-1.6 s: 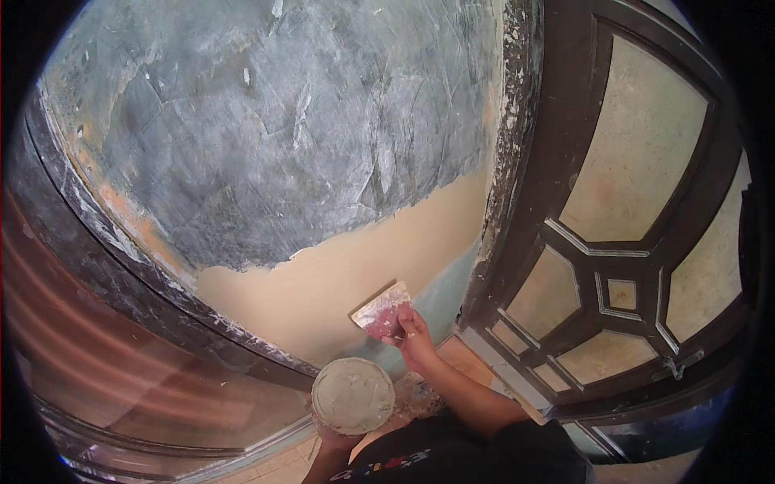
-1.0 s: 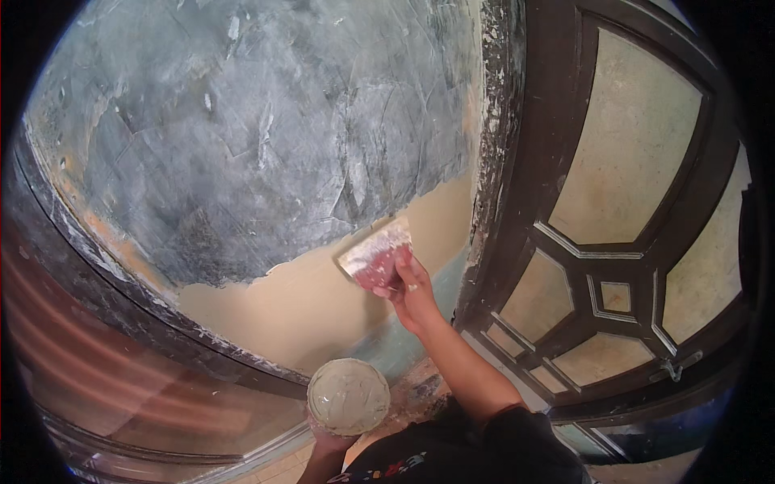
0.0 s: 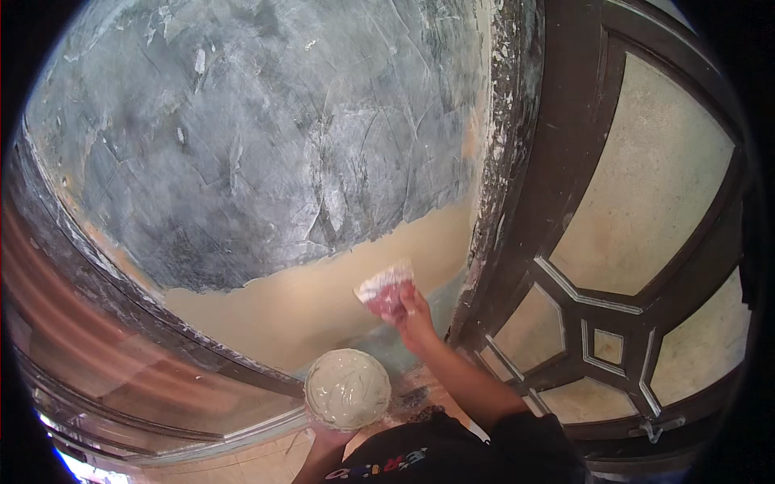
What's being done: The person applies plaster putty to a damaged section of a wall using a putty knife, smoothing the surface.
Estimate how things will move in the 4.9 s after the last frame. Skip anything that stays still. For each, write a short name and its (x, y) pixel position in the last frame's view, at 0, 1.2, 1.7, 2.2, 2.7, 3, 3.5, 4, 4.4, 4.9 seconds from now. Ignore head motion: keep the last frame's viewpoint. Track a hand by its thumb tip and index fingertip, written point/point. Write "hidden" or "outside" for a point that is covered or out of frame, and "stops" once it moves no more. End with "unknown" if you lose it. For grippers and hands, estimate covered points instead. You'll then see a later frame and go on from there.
red putty knife: (386, 294) (433, 238) (431, 249) (436, 297) (415, 296) (384, 339) (369, 338) (340, 337) (363, 343) (372, 400)
round tub of plaster putty: (346, 390) (373, 378) (384, 377) (381, 373) (379, 382) (357, 401) (324, 426) (307, 426) (301, 416) (354, 417)
left hand: (315, 402)/(335, 372) (341, 386)/(360, 362) (347, 384)/(371, 357) (348, 383)/(370, 356) (344, 399)/(361, 369) (322, 415)/(341, 385) (289, 437)/(309, 410) (277, 433)/(295, 409) (266, 418)/(290, 396) (317, 410)/(349, 386)
right hand: (402, 288)/(396, 281) (454, 240)/(443, 241) (453, 251)/(443, 251) (451, 290)/(446, 286) (425, 295)/(421, 289) (391, 338)/(389, 333) (374, 339)/(372, 332) (347, 336)/(346, 331) (366, 342)/(362, 331) (355, 393)/(341, 383)

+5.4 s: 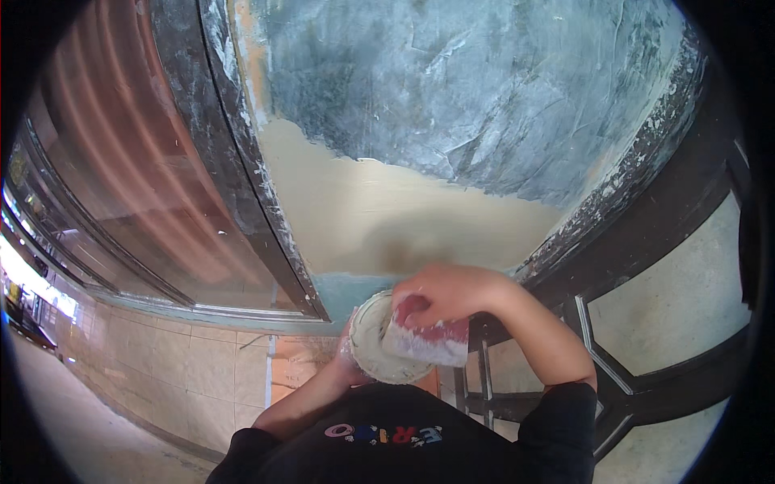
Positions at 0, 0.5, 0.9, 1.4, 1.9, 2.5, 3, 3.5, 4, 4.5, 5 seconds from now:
red putty knife: (427, 333) (476, 298) (472, 307) (457, 276) (530, 225) (512, 248) (510, 246) (519, 236) (518, 230) (517, 257) (511, 277)
round tub of plaster putty: (390, 339) (416, 333) (401, 325) (388, 336) (368, 329) (402, 328) (426, 327) (435, 327) (434, 327) (439, 303) (459, 304)
left hand: (358, 305)/(401, 303) (373, 309)/(413, 303) (353, 312)/(395, 297) (342, 320)/(384, 309) (332, 310)/(369, 299) unknown
right hand: (417, 318)/(409, 307) (464, 287)/(457, 283) (482, 291)/(476, 282) (471, 279)/(468, 271) (547, 229)/(538, 224) (531, 252)/(521, 247) (526, 250)/(518, 242) (532, 243)/(529, 238) (533, 237)/(528, 232) (535, 255)/(535, 248) (506, 279)/(502, 259)

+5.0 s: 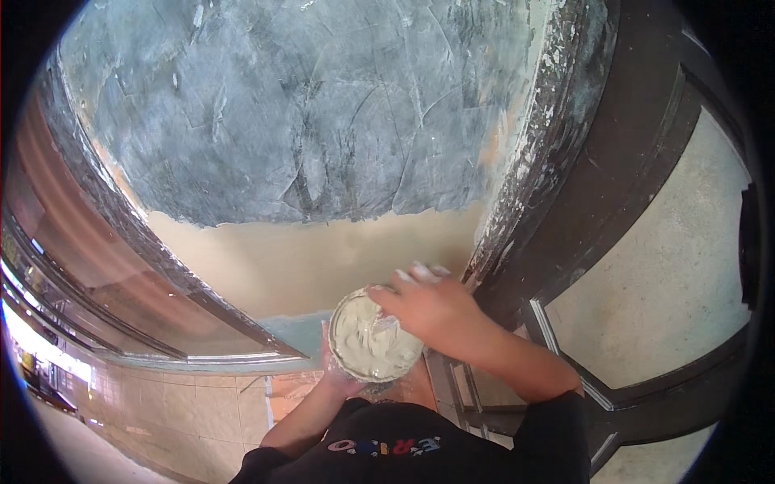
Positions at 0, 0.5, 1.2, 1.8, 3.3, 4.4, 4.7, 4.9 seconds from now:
red putty knife: (400, 305) (405, 288) (437, 238) (430, 256) (427, 242) (424, 237) (425, 267) (410, 235)
round tub of plaster putty: (374, 335) (366, 343) (356, 352) (338, 357) (349, 360) (336, 355) (324, 358) (315, 356)
right hand: (395, 308)/(382, 289) (403, 299)/(396, 276) (455, 237)/(452, 233) (447, 255)/(441, 252) (443, 244)/(438, 241) (445, 242)/(436, 240) (445, 263)/(435, 260) (434, 238)/(423, 235)

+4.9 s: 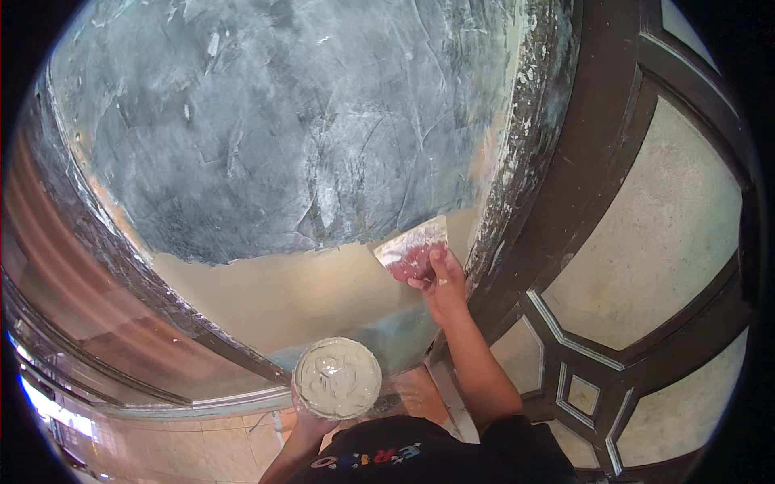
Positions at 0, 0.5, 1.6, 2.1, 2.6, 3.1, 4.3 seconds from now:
red putty knife: (413, 249) (390, 284) (384, 300) (351, 320) (351, 308) (318, 358) (349, 329)
round tub of plaster putty: (337, 379) (314, 385) (306, 375) (315, 369) (316, 363) (333, 368) (277, 384)
left hand: (296, 370)/(329, 352) (273, 377)/(308, 360) (284, 372)/(306, 354) (281, 358)/(314, 341) (267, 356)/(308, 331) (281, 367)/(322, 338) (237, 369)/(268, 351)
right hand: (436, 249)/(424, 248) (404, 279)/(409, 279) (404, 301)/(410, 291) (370, 318)/(368, 308) (365, 347)/(356, 344) (339, 360)/(326, 354) (368, 338)/(368, 330)

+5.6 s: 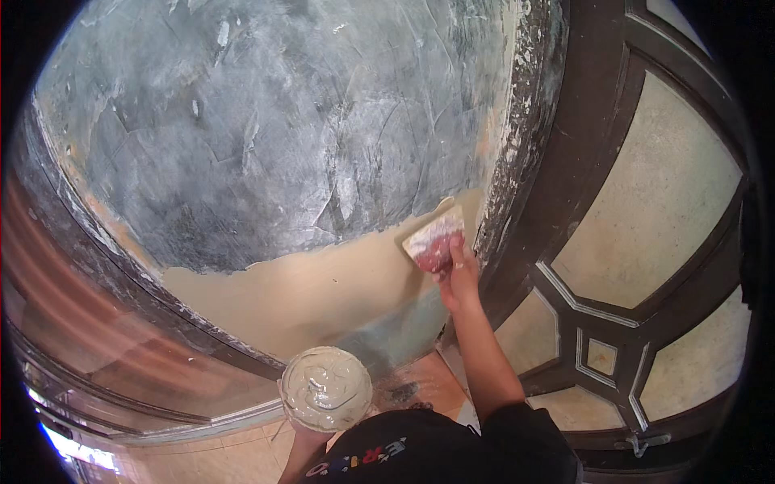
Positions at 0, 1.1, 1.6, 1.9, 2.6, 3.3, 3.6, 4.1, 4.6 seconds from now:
red putty knife: (435, 240) (450, 252) (462, 234) (451, 256) (441, 273) (421, 274) (388, 309) (384, 316) (402, 309)
round tub of plaster putty: (326, 390) (340, 381) (351, 374) (355, 373) (354, 381) (344, 392) (329, 396) (312, 402) (303, 401)
left hand: (331, 408)/(299, 369) (311, 379)/(330, 358) (328, 380)/(335, 354) (310, 365)/(349, 349) (312, 371)/(342, 354) (299, 382)/(337, 367) (286, 392)/(319, 373) (269, 388)/(305, 375) (265, 387)/(295, 378)
right hand: (456, 238)/(444, 239) (469, 243)/(458, 244) (479, 233)/(466, 234) (469, 248)/(457, 249) (456, 271)/(445, 273) (437, 268)/(428, 271) (405, 304)/(401, 305) (395, 310)/(396, 313) (410, 303)/(406, 305)

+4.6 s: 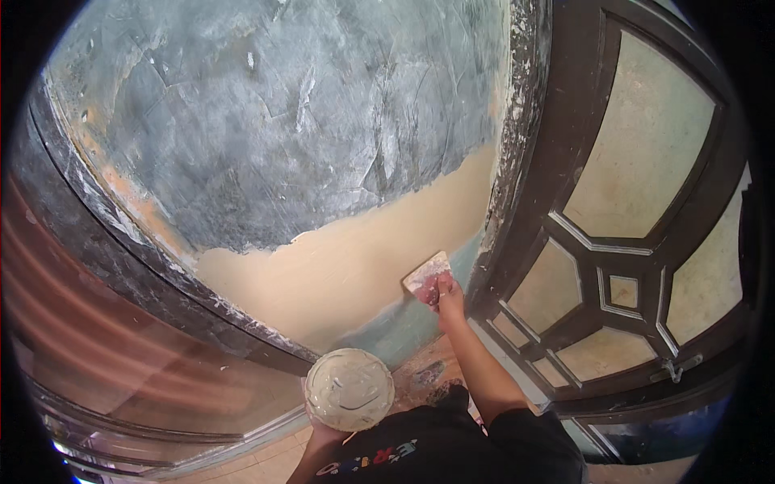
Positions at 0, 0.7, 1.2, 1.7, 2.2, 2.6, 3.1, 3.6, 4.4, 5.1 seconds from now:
red putty knife: (429, 278) (436, 262) (461, 268) (462, 271) (425, 264) (438, 248) (361, 310) (329, 342) (411, 288) (438, 221)
round tub of plaster putty: (349, 390) (367, 376) (392, 356) (413, 335) (384, 351) (373, 336) (354, 346) (348, 371) (386, 366) (404, 347)
left hand: (306, 383)/(336, 368) (336, 377)/(357, 358) (387, 368)/(377, 343) (388, 336)/(402, 315) (391, 357)/(382, 333) (384, 348)/(360, 317) (288, 361)/(331, 312) (288, 390)/(325, 340) (315, 373)/(359, 330) (346, 344)/(383, 315)
right hand: (436, 271)/(431, 275) (449, 252)/(444, 257) (468, 256)/(464, 265) (469, 265)/(465, 267) (433, 260)/(435, 259) (451, 242)/(454, 239) (383, 302)/(368, 300) (348, 327)/(330, 326) (425, 292)/(430, 281) (452, 214)/(443, 215)

